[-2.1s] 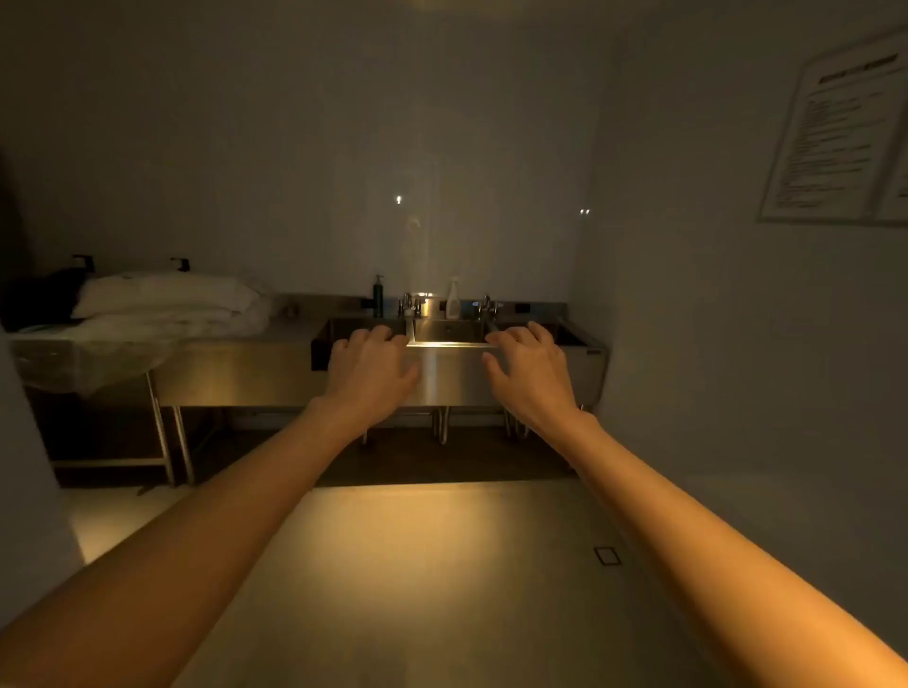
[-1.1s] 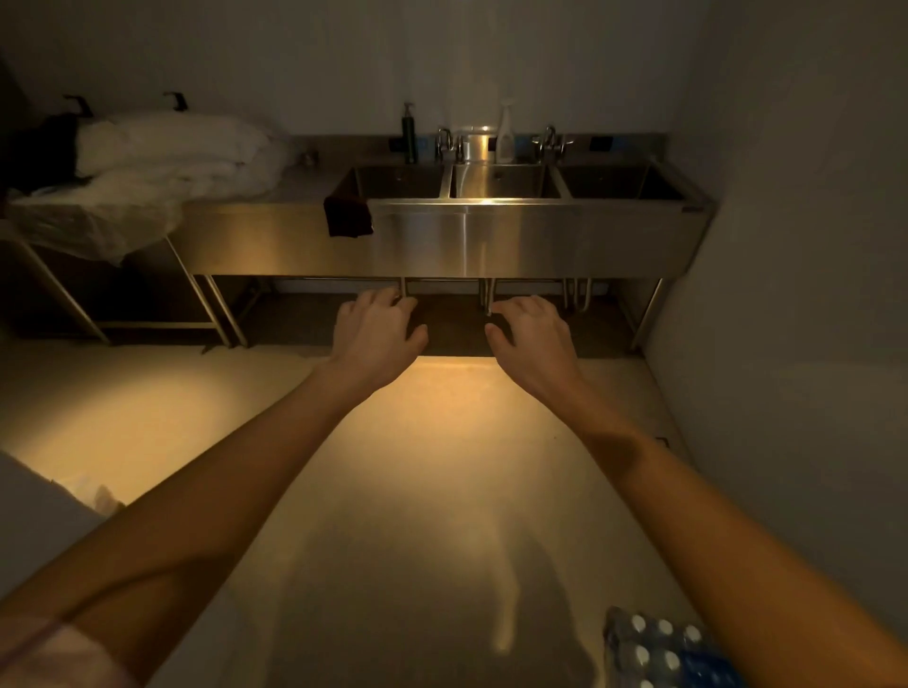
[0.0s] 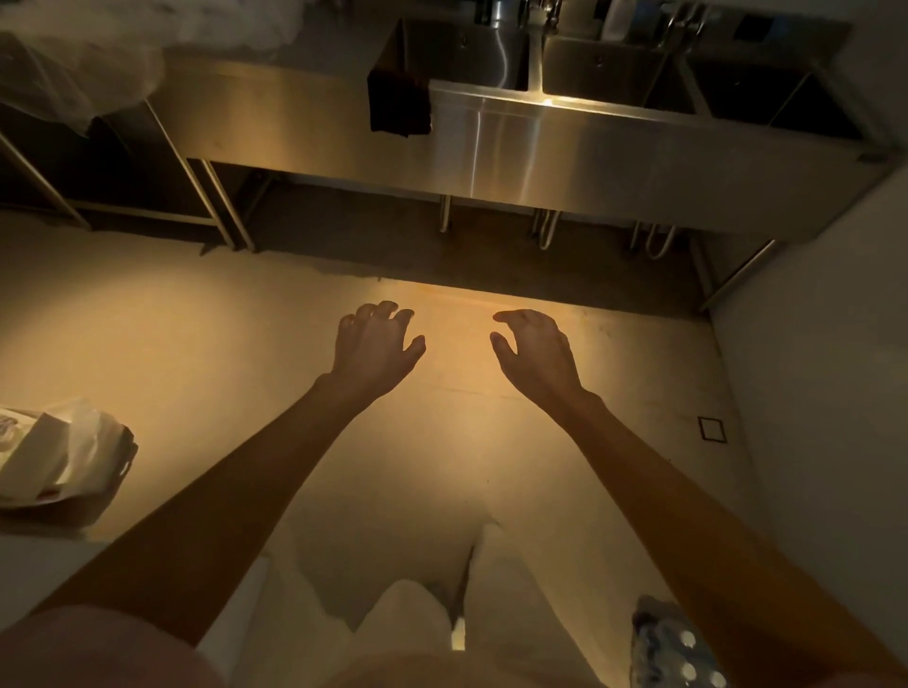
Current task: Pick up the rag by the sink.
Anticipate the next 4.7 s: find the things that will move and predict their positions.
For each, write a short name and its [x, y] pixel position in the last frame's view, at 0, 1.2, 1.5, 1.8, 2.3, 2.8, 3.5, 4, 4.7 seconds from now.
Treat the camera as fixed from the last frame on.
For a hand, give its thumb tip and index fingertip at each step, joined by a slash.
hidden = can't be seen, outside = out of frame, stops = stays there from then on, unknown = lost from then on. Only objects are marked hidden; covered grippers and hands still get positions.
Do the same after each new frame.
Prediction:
left hand: [421, 333]/[407, 310] [431, 187]/[420, 177] [382, 148]/[376, 138] [369, 128]/[364, 119] [392, 91]/[387, 87] [408, 62]/[403, 57] [380, 33]/[380, 30] [376, 49]/[377, 48] [373, 53]/[377, 52]
right hand: [496, 331]/[498, 314] [473, 191]/[474, 187] [424, 151]/[426, 149] [406, 131]/[408, 129] [422, 95]/[423, 95] [439, 67]/[439, 68] [404, 39]/[408, 38] [385, 80]/[396, 66] [393, 93]/[394, 78]

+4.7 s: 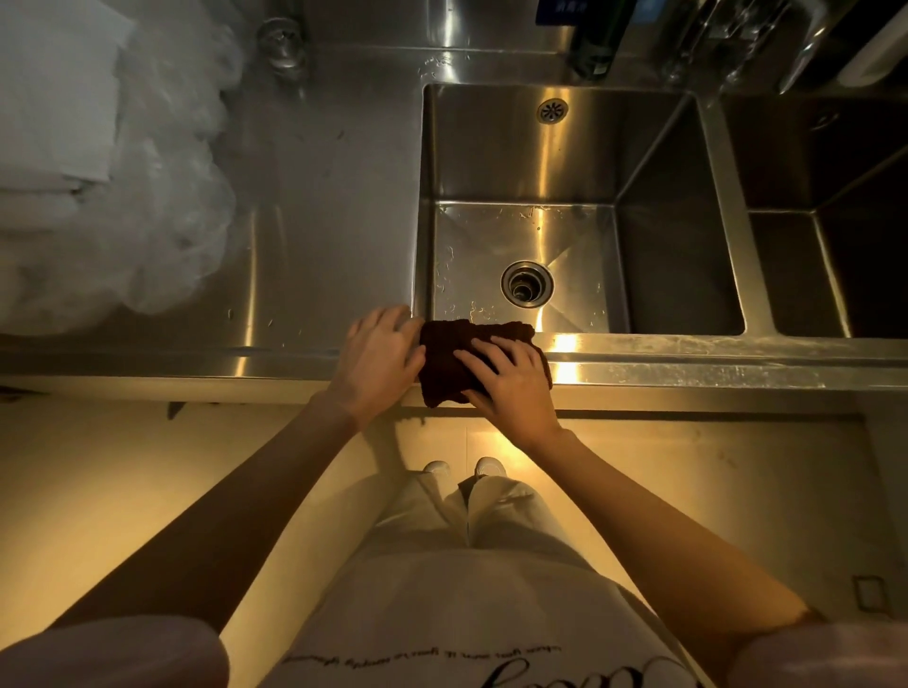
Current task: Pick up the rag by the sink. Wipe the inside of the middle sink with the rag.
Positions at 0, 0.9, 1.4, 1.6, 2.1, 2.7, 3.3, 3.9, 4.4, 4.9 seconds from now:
dark brown rag: [475, 360] [550, 341] [818, 396] outside outside outside outside [797, 224] [724, 233] [703, 238]
left hand: [421, 343]/[421, 314] [518, 244]/[520, 216] [840, 284]/[839, 241] outside outside outside [881, 217]/[854, 202] [788, 200]/[756, 198] [766, 196]/[744, 197] [774, 200]/[748, 203]
right hand: [467, 393]/[464, 353] [562, 329]/[579, 298] [891, 381]/outside outside outside outside outside [825, 203]/[822, 192] [743, 207]/[740, 198] [726, 206]/[724, 198]

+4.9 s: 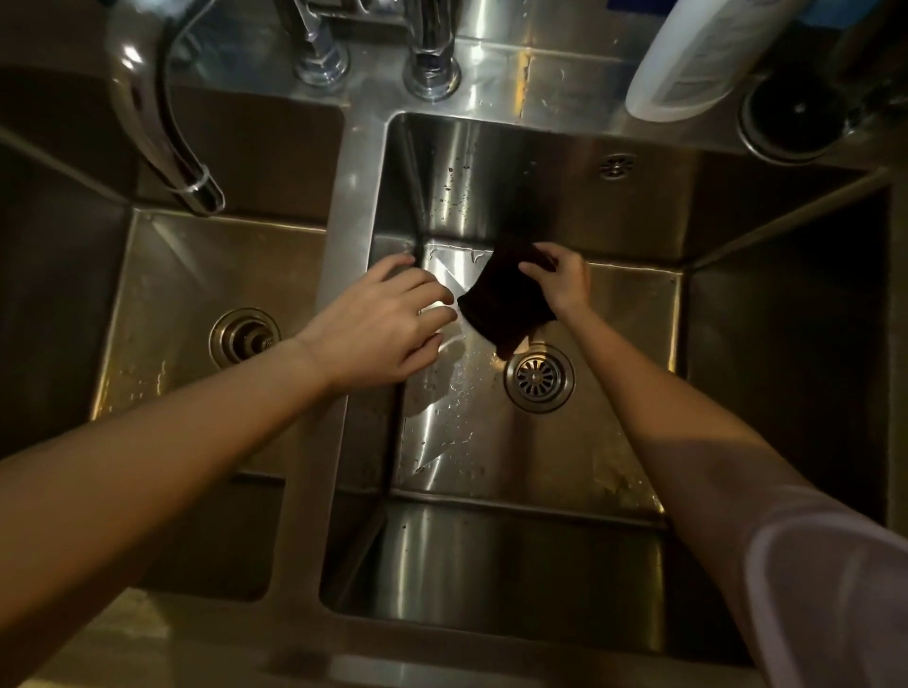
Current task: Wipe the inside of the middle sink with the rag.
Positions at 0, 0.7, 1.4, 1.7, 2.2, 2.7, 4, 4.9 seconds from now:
dark brown rag: [506, 298] [501, 294] [470, 297] [458, 281] [463, 310] [459, 301] [475, 304] [466, 289]
right hand: [519, 266]/[530, 248] [468, 321]/[504, 274] [455, 326]/[462, 287] [444, 304]/[451, 268] [449, 340]/[455, 303] [448, 318]/[450, 282] [449, 323]/[472, 297] [448, 306]/[454, 277]

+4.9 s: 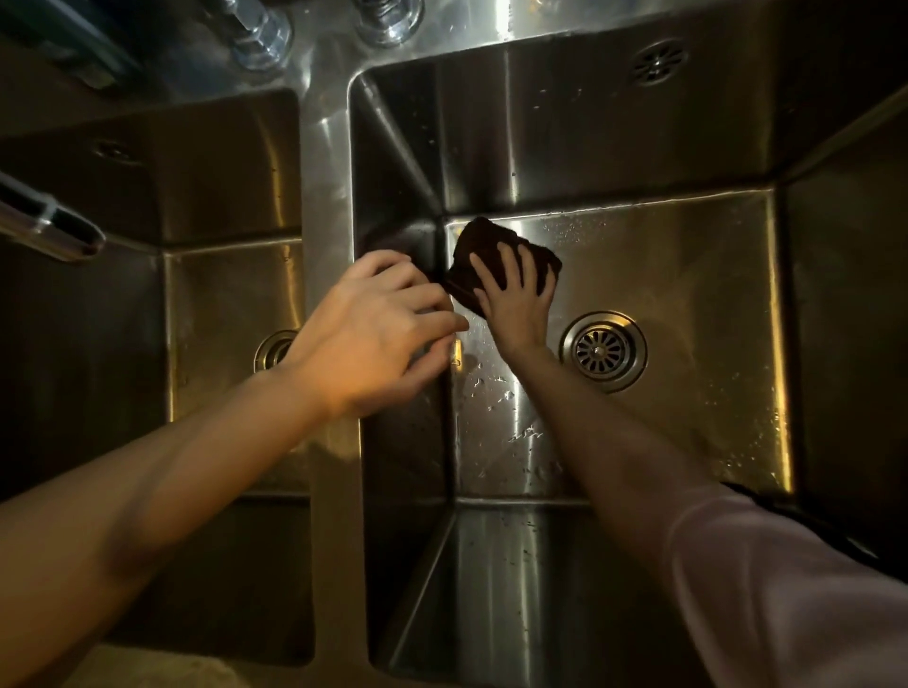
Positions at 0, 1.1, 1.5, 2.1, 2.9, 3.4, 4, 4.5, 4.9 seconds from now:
dark brown rag: [498, 267] [531, 262] [546, 264] [585, 261] [609, 253] [626, 268] [648, 249] [676, 245] [672, 264]
left hand: [457, 330]/[463, 325] [453, 334]/[460, 326] [456, 332]/[460, 326] [454, 329]/[457, 324] [465, 339]/[452, 330] [459, 337]/[452, 329] [456, 335]/[456, 328] [461, 340]/[457, 330] [472, 348]/[472, 332]
right hand: [482, 290]/[482, 256] [518, 271]/[522, 239] [536, 271]/[541, 238] [572, 275]/[583, 245] [600, 266]/[614, 229] [610, 286]/[631, 254] [640, 255]/[655, 216] [670, 253]/[695, 216] [662, 276]/[697, 240]

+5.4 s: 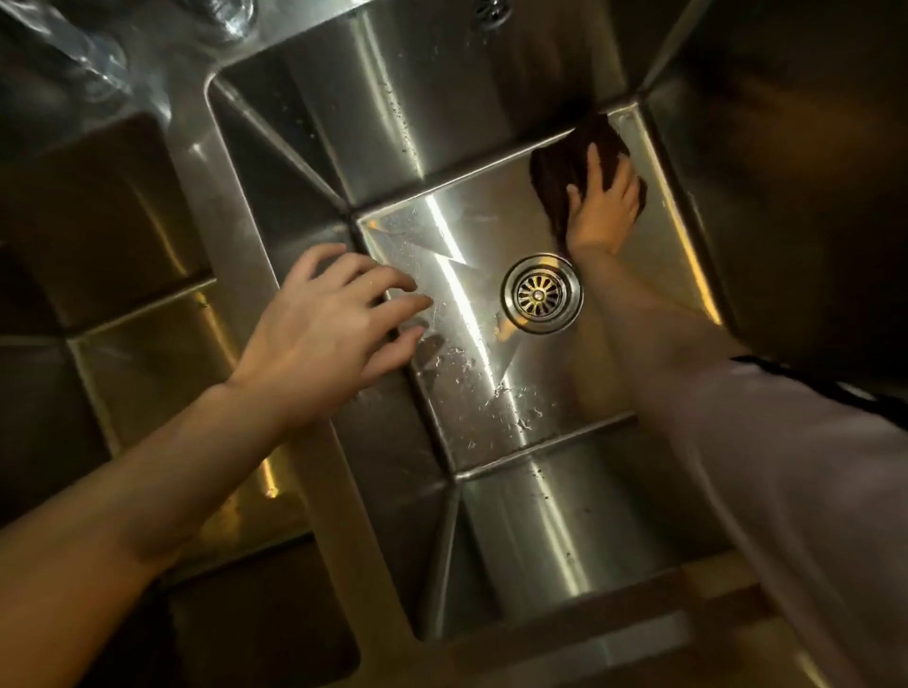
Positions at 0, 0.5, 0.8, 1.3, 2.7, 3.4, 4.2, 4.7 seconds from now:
dark brown rag: [583, 179] [592, 201] [609, 162] [617, 229] [621, 284] [623, 286] [646, 235] [602, 323]
right hand: [578, 189]/[601, 151] [584, 216]/[609, 186] [604, 165]/[630, 128] [610, 239]/[643, 214] [584, 274]/[642, 267] [592, 282]/[634, 263] [622, 247]/[643, 220] [576, 316]/[603, 305]

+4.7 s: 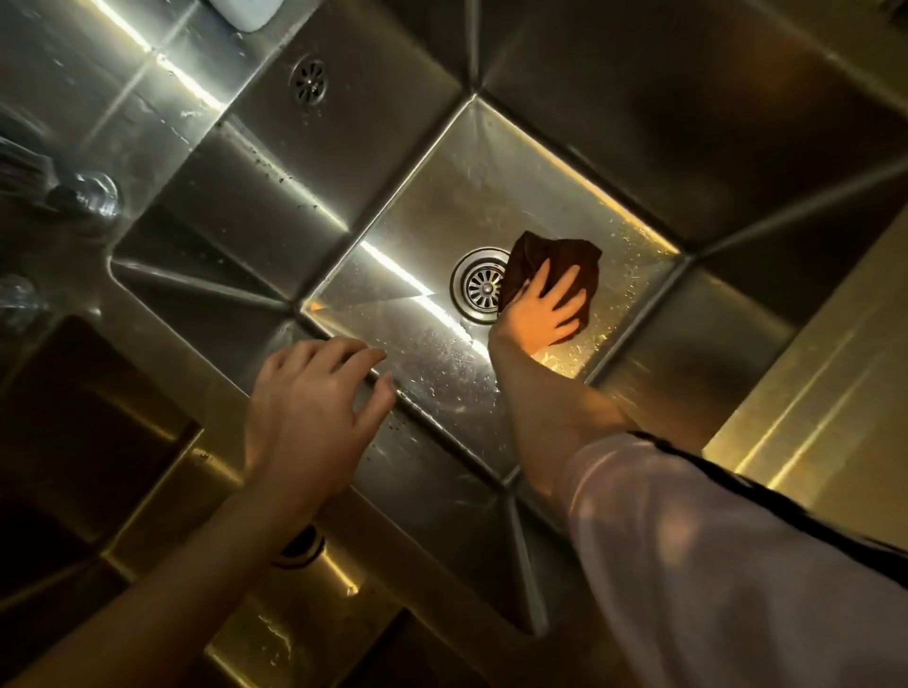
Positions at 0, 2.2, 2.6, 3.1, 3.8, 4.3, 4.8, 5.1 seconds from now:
dark brown rag: [550, 281] [584, 272] [559, 220] [494, 184] [472, 178] [460, 179] [389, 274] [363, 308]
left hand: [385, 375]/[373, 359] [380, 377]/[376, 364] [377, 375]/[373, 361] [381, 372]/[375, 372] [379, 362]/[373, 359] [370, 364]/[367, 365] [364, 370]/[360, 375] [365, 369]/[362, 373]
right hand: [526, 287]/[543, 266] [560, 293]/[607, 273] [553, 235]/[579, 196] [494, 203]/[494, 158] [466, 178]/[475, 138] [457, 169]/[451, 134] [387, 271]/[365, 248] [360, 320]/[331, 298]

